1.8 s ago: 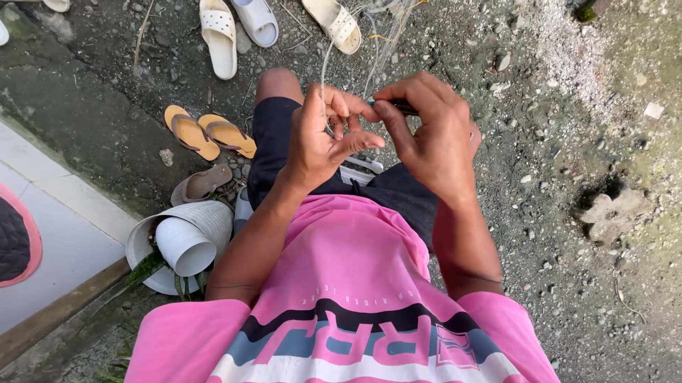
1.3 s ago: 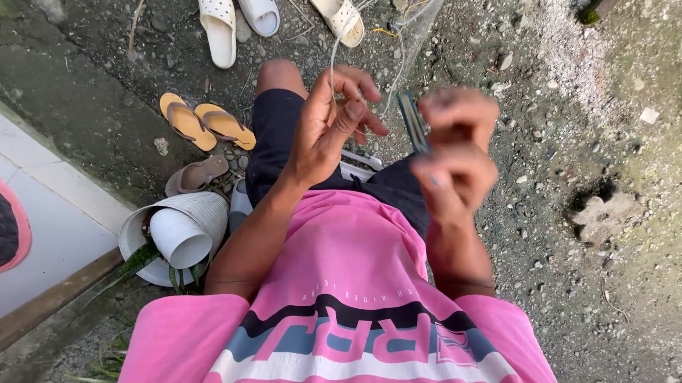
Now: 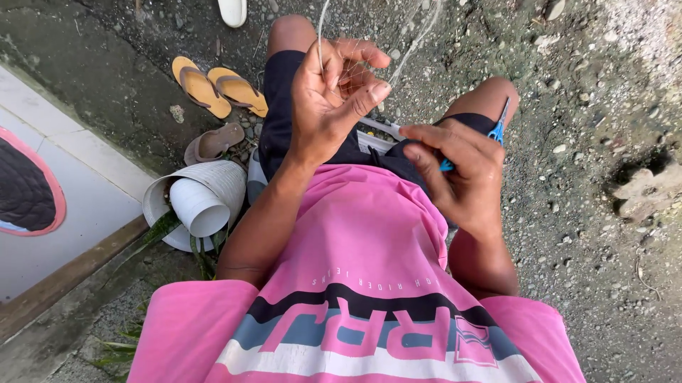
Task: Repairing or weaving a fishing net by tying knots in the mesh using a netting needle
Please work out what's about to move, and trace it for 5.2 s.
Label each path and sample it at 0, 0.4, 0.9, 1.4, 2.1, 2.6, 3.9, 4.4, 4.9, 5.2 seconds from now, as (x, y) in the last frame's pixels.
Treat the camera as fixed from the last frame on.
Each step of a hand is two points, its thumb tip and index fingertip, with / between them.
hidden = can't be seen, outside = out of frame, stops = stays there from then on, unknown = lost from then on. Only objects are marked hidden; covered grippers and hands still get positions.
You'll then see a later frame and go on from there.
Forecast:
blue netting needle: (444, 165) (466, 196) (416, 113) (410, 86) (456, 85) (487, 85) (460, 19) (461, 55) (464, 68) (445, 119)
clear fishing net with white edge cord: (394, 59) (407, 64) (411, 53) (423, 49) (414, 39) (410, 40) (389, 47) (416, 17) (425, 48) (420, 48)
left hand: (381, 88)/(335, 87) (398, 99)/(347, 106) (369, 95)/(338, 98) (369, 73)/(367, 90) (386, 79)/(350, 99) (394, 79)/(349, 90) (348, 37)/(348, 61) (360, 73)/(346, 72) (366, 77)/(347, 71) (378, 139)/(361, 80)
right hand: (410, 146)/(405, 132) (416, 178)/(403, 164) (416, 122)/(413, 106) (417, 90)/(422, 87) (437, 76)/(458, 45) (436, 75)/(425, 77) outside (423, 38)/(424, 52) (439, 63)/(443, 50) (431, 114)/(451, 71)

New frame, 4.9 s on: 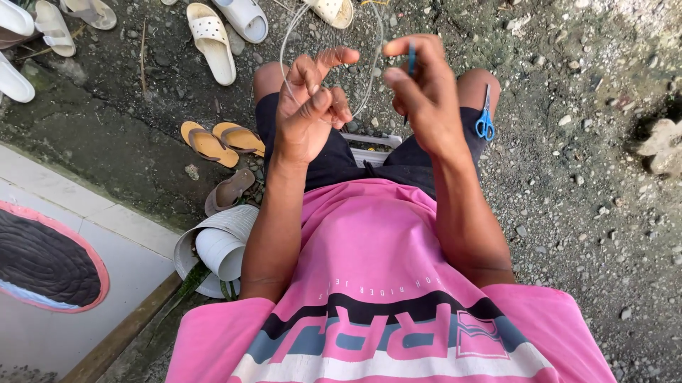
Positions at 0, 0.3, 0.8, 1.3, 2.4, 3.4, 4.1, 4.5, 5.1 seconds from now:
blue netting needle: (411, 66) (402, 113) (340, 120) (320, 122) (318, 113) (343, 142) (343, 142) (343, 142) hidden
small blue-handled scissors: (486, 116) (486, 116) (486, 116) (488, 100) (365, 161) (358, 91) (373, 90) (493, 78) (496, 123)
clear fishing net with white edge cord: (373, 59) (366, 60) (383, 64) (356, 73) (362, 77) (365, 63) (350, 61) (336, 61) (376, 73)
left hand: (328, 95)/(313, 95) (351, 145)/(324, 99) (333, 94)/(326, 98) (316, 99)/(314, 105) (339, 99)/(327, 105) (341, 104)/(322, 106) (343, 93)/(328, 98) (323, 84)/(301, 86) (352, 77)/(319, 69)
right hand: (390, 68)/(390, 56) (391, 112)/(395, 71) (357, 141)/(357, 140) (494, 104)/(497, 104) (353, 143)/(351, 137) (364, 93)/(361, 82) (364, 93)/(365, 96) (493, 59)/(491, 52) (351, 136)/(378, 68)

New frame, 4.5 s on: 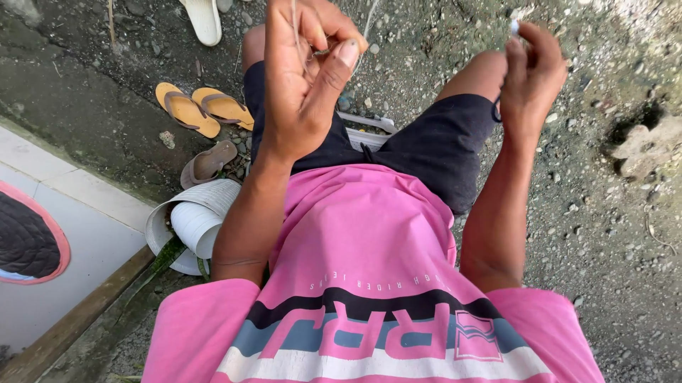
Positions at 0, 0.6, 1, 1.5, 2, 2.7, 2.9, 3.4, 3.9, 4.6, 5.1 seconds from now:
blue netting needle: (360, 119) hidden hidden hidden (290, 203) (654, 192) (619, 173) (548, 136) (596, 55) (459, 57) (350, 58)
small blue-handled scissors: (509, 64) (497, 102) stops
clear fishing net with white edge cord: (369, 19) (429, 36) (362, 20) outside outside (416, 3) outside outside outside outside outside
left hand: (350, 46)/(322, 47) (402, 37)/(358, 24) (336, 23)/(299, 9) outside outside (367, 29)/(338, 39) (358, 43)/(332, 48) (375, 65)/(339, 57) (359, 45)/(319, 43) (373, 68)/(328, 75) (360, 61)/(327, 49)
right hand: (510, 43)/(509, 35) (349, 113)/(386, 40) (350, 115)/(357, 49) (345, 91)/(341, 97) (242, 253)/(235, 198) (634, 178)/(624, 113) outside/(674, 215) (508, 142)/(493, 134) (546, 65)/(519, 60) (397, 16)/(385, 13) (324, 84)/(322, 97)

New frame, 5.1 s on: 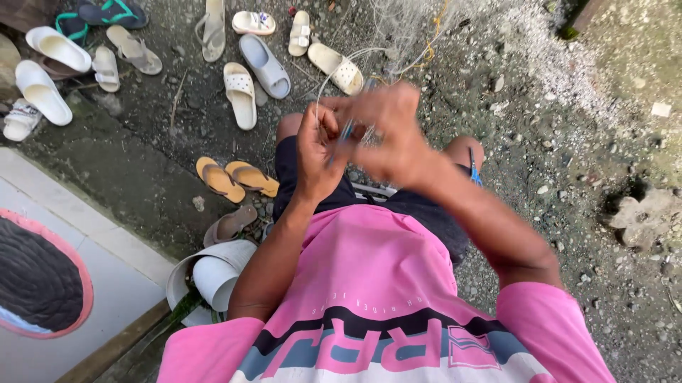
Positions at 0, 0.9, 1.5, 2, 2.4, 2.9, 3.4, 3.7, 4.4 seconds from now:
blue netting needle: (347, 130) (383, 135) (387, 137) (442, 161) (400, 152) (383, 178) (412, 129) (414, 140) hidden
clear fishing net with white edge cord: (400, 48) (393, 71) (390, 78) (353, 82) (347, 92) (341, 100) (348, 106) (354, 109) (347, 100)
left hand: (357, 134)/(336, 128) (318, 186)/(330, 137) (337, 160)/(335, 135) (325, 119)/(309, 118) (325, 123)/(308, 123) (326, 129)/(307, 129) (340, 136)/(323, 143) (345, 140)/(328, 146) (319, 121)/(305, 132)
right hand: (332, 146)/(331, 154) (376, 134)/(378, 130) (380, 138)/(381, 127) (414, 154)/(426, 134) (382, 146)/(377, 133) (357, 174)/(351, 165) (385, 133)/(380, 132) (386, 140)/(382, 138) (399, 174)/(405, 127)

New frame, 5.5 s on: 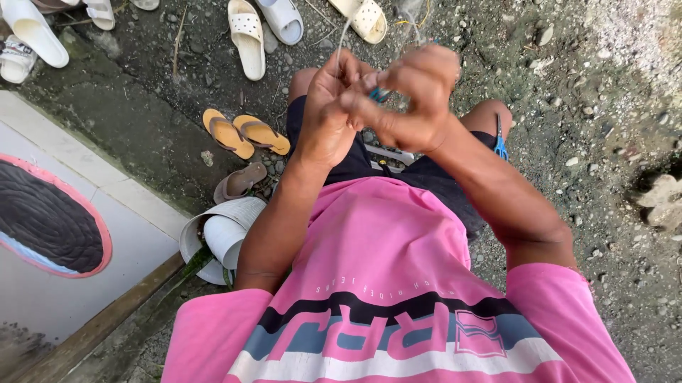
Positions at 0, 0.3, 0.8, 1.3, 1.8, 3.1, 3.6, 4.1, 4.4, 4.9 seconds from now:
blue netting needle: (378, 94) (397, 88) (423, 81) (468, 213) (396, 263) (417, 113) (411, 127) (435, 131) (433, 130) (446, 144)
clear fishing net with white edge cord: (399, 34) (385, 60) (387, 57) (368, 69) (382, 83) (393, 79) (385, 80) (407, 88) (405, 79) (425, 77)
left hand: (369, 87)/(352, 86) (360, 96)/(336, 92) (373, 101)/(353, 105) (351, 97)/(332, 100) (362, 99)/(330, 101) (360, 129)/(345, 114) (359, 120)/(360, 108) (364, 112)/(368, 115) (377, 118)/(375, 122) (389, 137)/(373, 134)
right hand: (352, 121)/(348, 112) (409, 170)/(414, 148) (389, 81)/(388, 91) (432, 207)/(424, 204) (389, 246)/(359, 234) (412, 117)/(402, 102) (376, 129)/(378, 126) (407, 116)/(411, 118) (407, 114)/(411, 119) (404, 130)/(406, 130)

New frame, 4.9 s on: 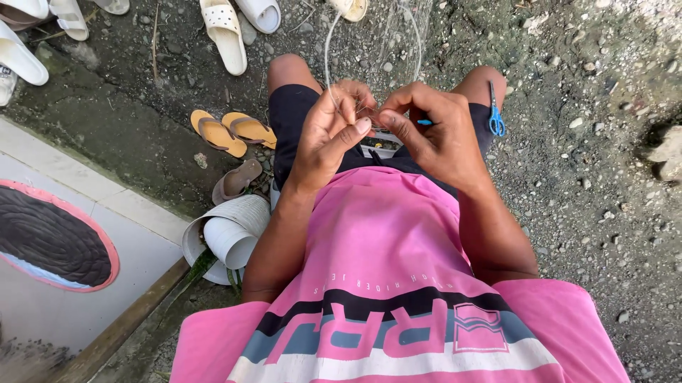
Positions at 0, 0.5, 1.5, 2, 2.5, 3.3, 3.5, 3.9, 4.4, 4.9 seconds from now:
blue netting needle: (424, 122) (425, 134) (426, 105) (411, 131) (414, 125) (418, 115) (387, 145) (573, 139) (546, 34) outside
clear fishing net with white edge cord: (394, 53) (415, 28) outside (439, 8) outside (408, 16) (409, 21) (414, 18) (401, 29) (395, 32)
left hand: (364, 122)/(348, 120) (370, 125)/(352, 123) (378, 104)/(379, 117) (375, 101)/(371, 118) (385, 110)/(331, 114) (382, 184)/(343, 136) (389, 110)/(347, 129) (378, 117)/(358, 123) (360, 98)/(355, 113) (359, 104)/(350, 118)
right hand: (378, 113)/(381, 112) (386, 116)/(385, 116) (436, 96)/(430, 80) (396, 149)/(383, 131) (420, 210)/(440, 188) (395, 125)/(401, 117) (386, 143)/(387, 138) (567, 157)/(533, 136) (495, 62)/(466, 45) outside/(535, 23)

